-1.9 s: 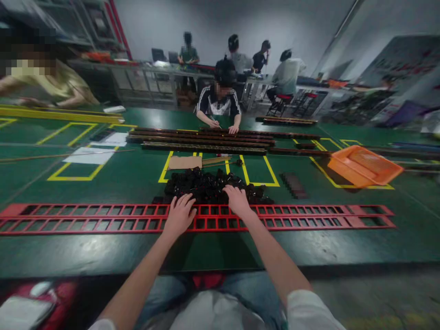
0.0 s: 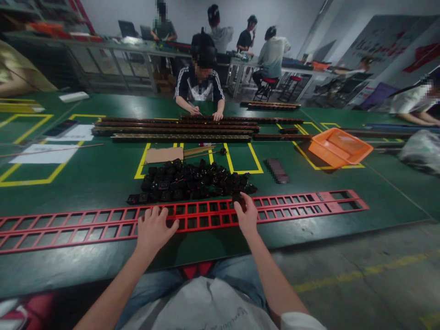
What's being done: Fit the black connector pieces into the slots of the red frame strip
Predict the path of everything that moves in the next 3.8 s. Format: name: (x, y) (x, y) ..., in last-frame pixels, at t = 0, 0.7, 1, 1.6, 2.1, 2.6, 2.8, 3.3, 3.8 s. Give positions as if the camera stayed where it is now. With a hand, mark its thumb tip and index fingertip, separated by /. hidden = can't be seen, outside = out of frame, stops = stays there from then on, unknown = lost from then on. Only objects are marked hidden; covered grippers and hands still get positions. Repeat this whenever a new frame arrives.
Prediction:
black connector piece: (239, 199) (218, 206) (217, 206) (215, 206) (215, 205) (215, 205) (215, 205) (215, 205) (214, 199)
left hand: (175, 220)/(166, 216) (198, 219)/(203, 209) (199, 219)/(203, 210) (199, 218)/(203, 210) (199, 218)/(203, 210) (199, 218)/(203, 210) (199, 218)/(202, 210) (199, 218)/(203, 211) (199, 217)/(202, 215)
right hand: (236, 203)/(239, 194) (215, 211)/(215, 199) (209, 211)/(214, 200) (209, 212)/(214, 201) (212, 211)/(213, 200) (213, 210)/(213, 201) (213, 211)/(213, 202) (211, 211)/(212, 202) (209, 201)/(210, 197)

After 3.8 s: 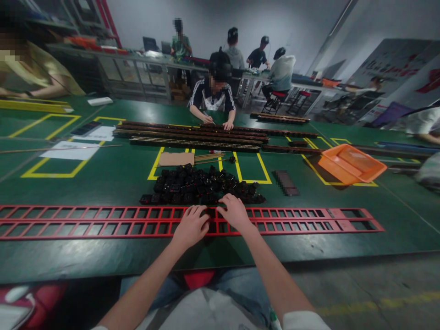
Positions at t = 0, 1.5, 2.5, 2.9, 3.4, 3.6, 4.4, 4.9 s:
black connector piece: (221, 205) hidden (214, 212) stops
left hand: (206, 222)/(210, 220) (206, 222)/(210, 219) (204, 221)/(208, 221) (203, 221)/(209, 210) stops

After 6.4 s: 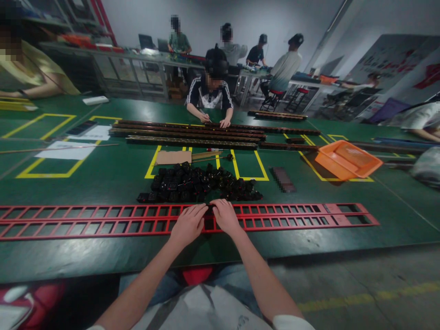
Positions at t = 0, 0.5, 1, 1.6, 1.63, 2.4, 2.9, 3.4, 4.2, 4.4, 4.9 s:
black connector piece: hidden hidden hidden hidden hidden hidden hidden (201, 196) (197, 210) stops
left hand: (202, 218)/(209, 208) (202, 218)/(210, 211) (201, 218)/(208, 212) (201, 218)/(208, 211) (201, 218)/(208, 211) (200, 202)/(204, 191) (203, 202)/(209, 196) (202, 199)/(205, 193) (200, 214)/(202, 205) (200, 217)/(204, 206) (200, 214)/(205, 204)

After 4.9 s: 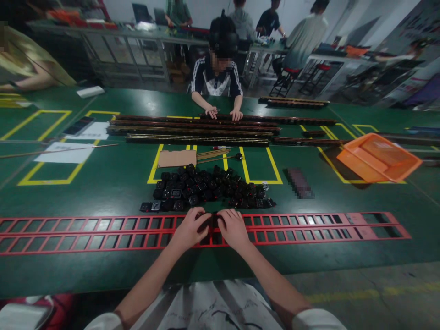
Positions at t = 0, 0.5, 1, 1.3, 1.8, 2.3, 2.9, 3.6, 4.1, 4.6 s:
black connector piece: (204, 222) (204, 221) (203, 220) (206, 220) (206, 220) (203, 213) (208, 211) stops
right hand: (220, 219)/(217, 216) (219, 217)/(217, 214) (219, 217)/(217, 215) (219, 217)/(217, 215) (216, 217)/(217, 215) (208, 216)/(214, 215) (210, 218)/(215, 216) (217, 224)/(215, 217) stops

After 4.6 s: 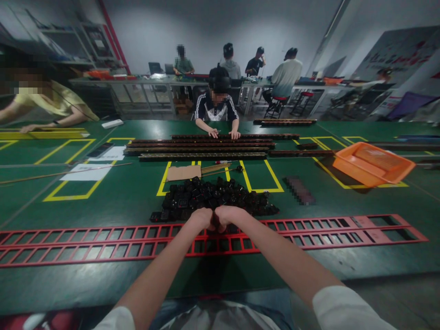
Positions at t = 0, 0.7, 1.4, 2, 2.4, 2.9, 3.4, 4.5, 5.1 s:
black connector piece: hidden hidden hidden hidden hidden (215, 218) (214, 230) (217, 226) (217, 224)
left hand: (212, 232)/(210, 225) (201, 244)/(199, 221) (196, 257)/(194, 220) (188, 216)/(187, 207) (196, 215)/(195, 210) (212, 220)/(214, 209) (211, 219)/(215, 223) (214, 231)/(216, 220) (215, 231)/(216, 219)
right hand: (222, 235)/(218, 225) (217, 238)/(220, 220) (229, 257)/(222, 219) (238, 254)/(233, 218) (238, 254)/(234, 219) (218, 229)/(217, 213) (220, 235)/(212, 222) (222, 231)/(216, 219) (221, 230)/(216, 220)

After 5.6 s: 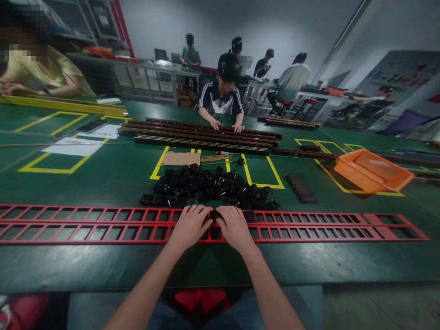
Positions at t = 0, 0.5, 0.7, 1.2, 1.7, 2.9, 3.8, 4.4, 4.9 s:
black connector piece: hidden hidden hidden (172, 202) (178, 206) (204, 215) stops
left hand: (211, 220)/(214, 211) (210, 220)/(213, 211) (211, 220)/(213, 211) (175, 203)/(171, 197) (181, 209)/(179, 196) (203, 221)/(210, 207) (204, 222)/(210, 210) (206, 221)/(209, 211) (205, 218)/(209, 210)

